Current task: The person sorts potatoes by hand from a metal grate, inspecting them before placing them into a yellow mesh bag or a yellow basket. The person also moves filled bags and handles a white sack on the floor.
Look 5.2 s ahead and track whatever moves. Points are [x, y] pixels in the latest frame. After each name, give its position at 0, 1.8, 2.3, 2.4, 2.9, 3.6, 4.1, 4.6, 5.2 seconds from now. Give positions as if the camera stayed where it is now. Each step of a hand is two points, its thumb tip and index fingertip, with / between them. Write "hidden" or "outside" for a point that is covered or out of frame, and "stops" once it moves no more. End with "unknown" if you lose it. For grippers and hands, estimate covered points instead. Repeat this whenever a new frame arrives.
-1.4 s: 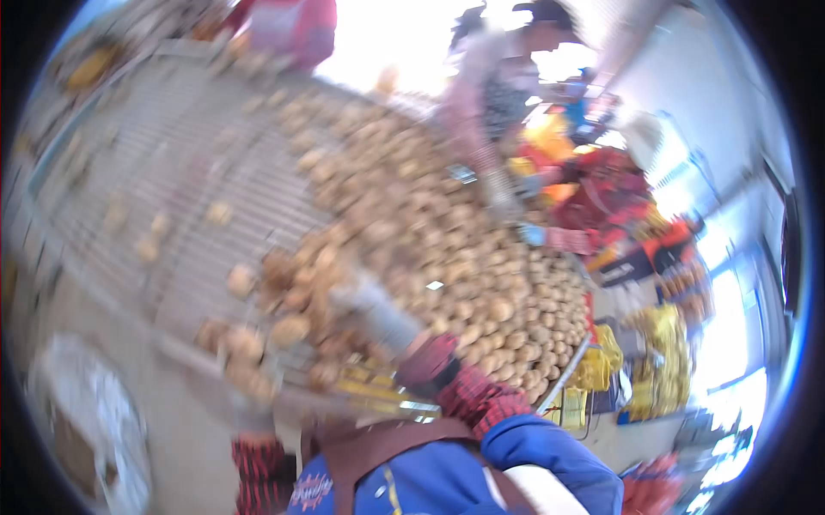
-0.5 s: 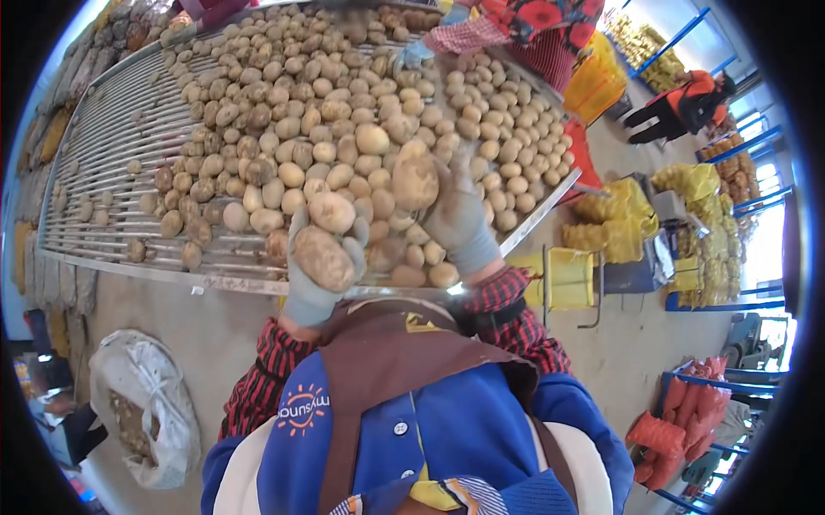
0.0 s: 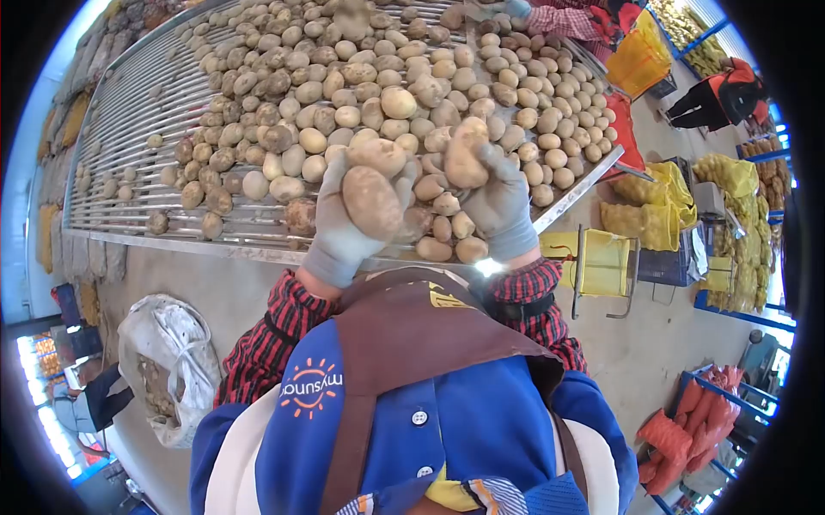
large brown potato: [371, 202] [470, 183] [529, 220] [542, 221] [554, 224] [615, 270] hidden hidden hidden
oval tan potato: [375, 157] hidden [428, 159] [429, 183] [522, 206] [543, 218] [587, 265] hidden hidden
pear-shaped pale potato: [467, 152] [492, 198] [568, 244] [572, 249] [576, 252] [606, 262] hidden hidden hidden
left hand: [336, 149]/[385, 142] [452, 182]/[450, 170] [443, 135]/[466, 142] [446, 152]/[460, 160] [519, 166]/[538, 182] [542, 194]/[555, 211] [478, 203]/[492, 219] [292, 195]/[314, 191] [261, 147]/[250, 127]
right hand: [482, 146]/[462, 128] [500, 181]/[485, 164] [584, 250]/[575, 219] [596, 256]/[584, 224] [601, 259]/[590, 229] [611, 262]/[613, 252] [603, 256]/[598, 252] [354, 179]/[347, 163] [336, 97]/[342, 86]

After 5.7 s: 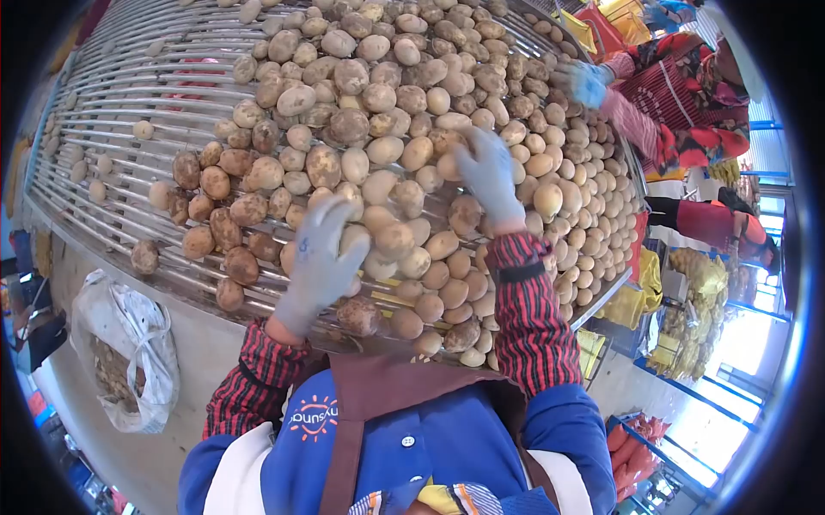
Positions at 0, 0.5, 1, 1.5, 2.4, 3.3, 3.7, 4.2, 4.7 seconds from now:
mottled oval potato: hidden hidden [331, 269] [315, 264] [371, 320] [361, 339] [372, 343] [383, 329] [384, 351]
long dirty potato: hidden hidden hidden [456, 108] [401, 249] [406, 283] [409, 275] [411, 261] [438, 295]
left hand: [371, 251]/[371, 217] [392, 269]/[398, 246] [317, 233]/[351, 248] [299, 225]/[325, 235] [388, 288]/[409, 243] [381, 293]/[416, 289] [398, 300]/[420, 307] [406, 285]/[424, 293] [403, 294]/[448, 318]
right hand: [457, 152]/[467, 136] [451, 205]/[453, 164] [404, 141]/[403, 126] [453, 120]/[466, 93] [378, 279]/[395, 194] [398, 288]/[391, 227] [463, 190]/[446, 183] [423, 218]/[422, 199] [486, 231]/[463, 212]

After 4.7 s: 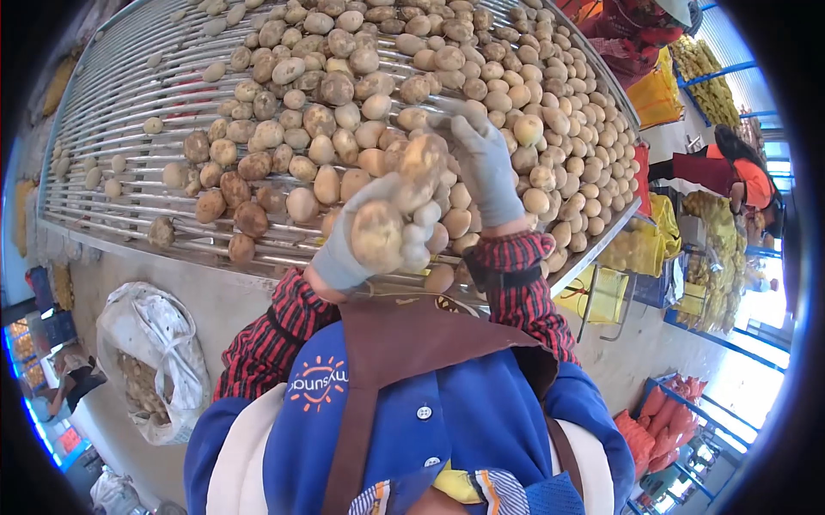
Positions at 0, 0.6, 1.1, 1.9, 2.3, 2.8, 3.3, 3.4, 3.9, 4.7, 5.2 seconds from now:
mottled oval potato: [376, 236] [424, 247] [569, 278] hidden hidden hidden hidden hidden hidden hidden hidden
long dirty potato: [419, 171] [495, 200] [578, 276] hidden hidden hidden hidden hidden hidden hidden hidden
round muddy potato: hidden hidden hidden hidden hidden hidden hidden [195, 199] [249, 195] [287, 215] [236, 230]
left hand: [387, 176]/[433, 193] [409, 199]/[449, 215] [559, 261]/[576, 265] [397, 247]/[416, 231] [192, 181]/[176, 175] [240, 124]/[222, 110] [176, 210]/[180, 198] [176, 192]/[202, 179] [216, 189]/[247, 163] [249, 199]/[290, 187] [218, 224]/[236, 209]
right hand: [456, 118]/[435, 112] [533, 199]/[490, 168] [578, 293]/[569, 253] [480, 219]/[489, 185] [404, 205]/[403, 161] [360, 102]/[366, 79] [311, 152]/[309, 117] [288, 166]/[287, 128] [254, 183]/[253, 154] [295, 186]/[297, 160] [229, 224]/[241, 187]

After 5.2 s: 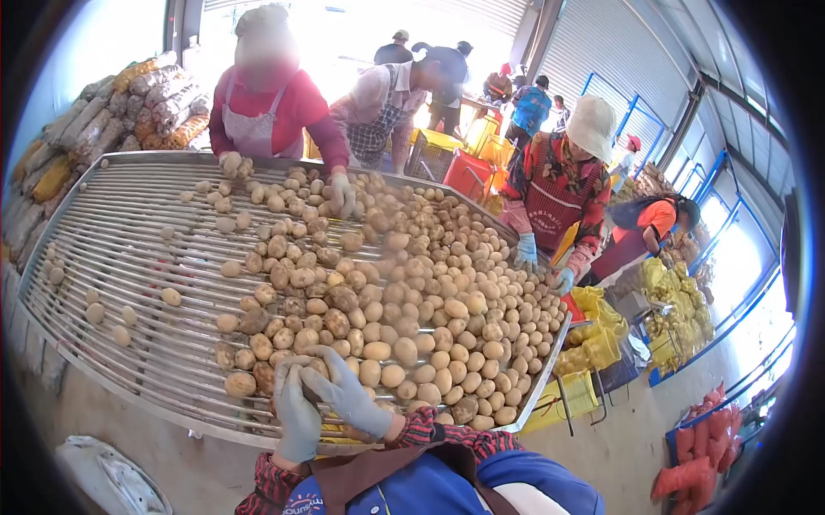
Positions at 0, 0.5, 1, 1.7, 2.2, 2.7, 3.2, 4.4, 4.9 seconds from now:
round muddy potato: [309, 377] [287, 412] [257, 468] [263, 432] [250, 462] [238, 466] [252, 481] [310, 503] [285, 493]
smooth tan potato: hidden hidden [228, 389] [282, 371] [253, 429] [229, 433] [234, 447] [283, 476] [258, 467]
oblong patchy potato: hidden hidden hidden [255, 376] [255, 376] [249, 381] [265, 381] [312, 465] [282, 454]
left hand: [296, 371]/[310, 362] [306, 419]/[274, 377] [233, 452]/[246, 451] [245, 404]/[263, 386] [227, 429]/[251, 412] [203, 438]/[228, 416] [211, 456]/[229, 430] [264, 486]/[284, 456] [241, 478]/[256, 447]
right hand: [307, 371]/[309, 349] [295, 426]/[276, 394] [238, 396]/[222, 378] [290, 341]/[265, 367] [310, 384]/[296, 364] [252, 390]/[252, 370] [281, 379]/[257, 360] [372, 364]/[369, 355] [300, 343]/[293, 328]

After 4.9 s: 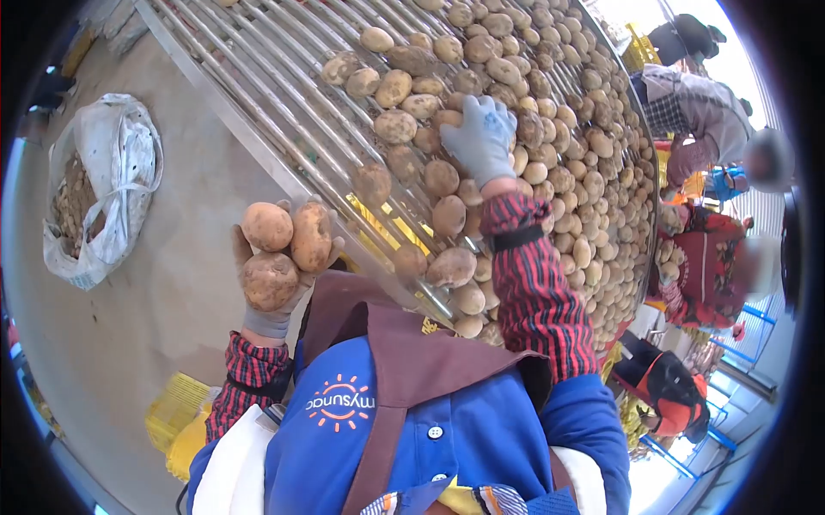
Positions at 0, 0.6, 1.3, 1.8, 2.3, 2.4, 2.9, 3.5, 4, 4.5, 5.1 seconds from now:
round muddy potato: [269, 281] [283, 229] [419, 350] [535, 417] [561, 425] [557, 421] hidden hidden hidden hidden hidden
smooth tan potato: [267, 227] [292, 173] [445, 298] [562, 395] [574, 423] [568, 421] hidden hidden hidden hidden hidden
oblong patchy potato: [311, 236] [334, 192] [482, 327] [562, 415] [564, 440] [557, 436] hidden hidden hidden hidden hidden
dark round potato: hidden [394, 129] [574, 315] [580, 394] [544, 430] [546, 421] hidden hidden hidden hidden hidden
handful of smooth potatoes: hidden hidden hidden hidden hidden hidden hidden hidden hidden [490, 305] [439, 357]
left hand: [233, 227]/[285, 201] [259, 165]/[321, 152] [420, 291]/[477, 280] [563, 386]/[573, 392] [585, 411]/[578, 424] [579, 409]/[571, 421] [528, 380]/[528, 371] [499, 273]/[512, 249] [514, 276]/[513, 267] [512, 300]/[509, 285] [448, 328]/[471, 304]
right hand: [447, 127]/[453, 106] [395, 145]/[401, 113] [577, 333]/[578, 283] [595, 396]/[594, 385] [554, 439]/[557, 425] [550, 439]/[548, 424] [568, 393]/[568, 386] [572, 295]/[582, 284] [545, 268]/[549, 244] [517, 302]/[535, 281] [510, 309]/[522, 284]

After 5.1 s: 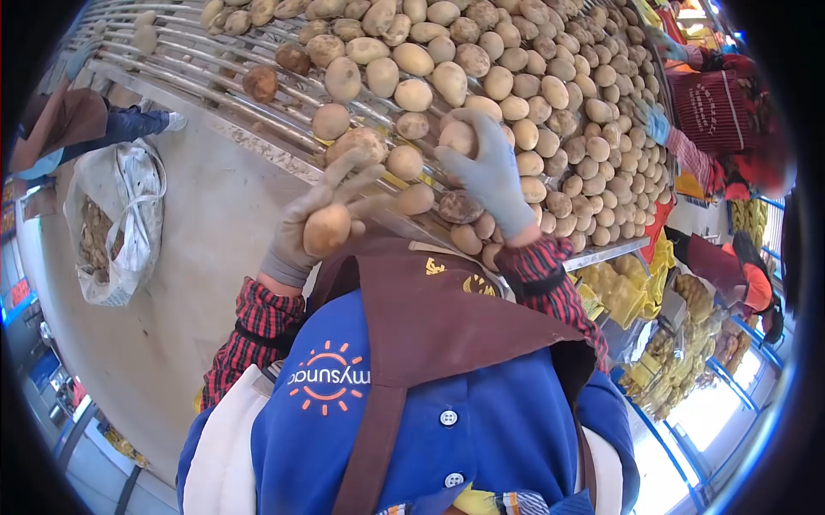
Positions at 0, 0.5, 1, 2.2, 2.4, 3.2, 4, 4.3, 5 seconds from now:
handful of smooth potatoes: [327, 229] [304, 222] [301, 181] [174, 180] [191, 159] [526, 218] [593, 332] hidden hidden
small tan potato: hidden hidden hidden [239, 130] [327, 107] [586, 265] [583, 343] hidden hidden
left hand: [318, 183]/[363, 154] [263, 192]/[324, 174] [248, 161]/[302, 139] [144, 184]/[167, 151] [158, 157]/[188, 126] [508, 157]/[558, 196] [597, 309]/[587, 321] [553, 267]/[551, 265] outside
right hand: [442, 157]/[444, 120] [405, 174]/[409, 154] [343, 102]/[334, 77] [234, 142]/[240, 122] [320, 121]/[322, 90] [611, 272]/[592, 247] [584, 355]/[581, 345] [581, 325]/[579, 312] [422, 136]/[435, 97]

